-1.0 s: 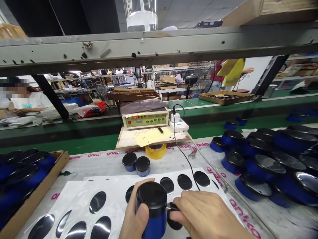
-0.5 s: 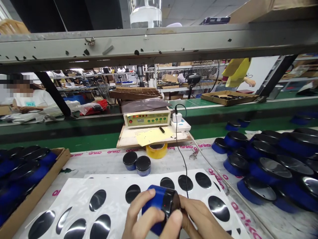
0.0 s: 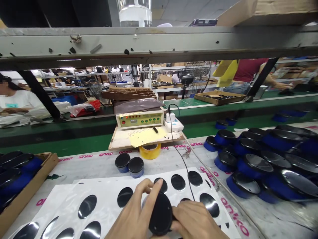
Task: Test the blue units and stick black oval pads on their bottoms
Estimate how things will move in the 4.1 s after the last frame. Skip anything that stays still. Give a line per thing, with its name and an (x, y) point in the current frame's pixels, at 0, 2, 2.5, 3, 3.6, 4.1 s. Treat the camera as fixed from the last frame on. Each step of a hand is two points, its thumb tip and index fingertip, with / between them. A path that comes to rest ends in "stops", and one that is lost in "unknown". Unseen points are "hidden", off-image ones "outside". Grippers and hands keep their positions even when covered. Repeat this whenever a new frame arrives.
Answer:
blue round unit with black top: (158, 212) (150, 164) stops
blue round unit with black top: hidden (147, 210) (156, 209) (163, 209) (168, 164) hidden
blue round unit with black top: (225, 138) (225, 138) (225, 138) (225, 138) (232, 135) (168, 182)
black test cable: (184, 163) (187, 162) (176, 161) (186, 154) (193, 149) (162, 147)
left hand: (156, 217)/(161, 185) (152, 216)/(139, 182) unknown
right hand: (175, 220)/(171, 224) (168, 216)/(181, 230) (174, 216)/(171, 222) unknown

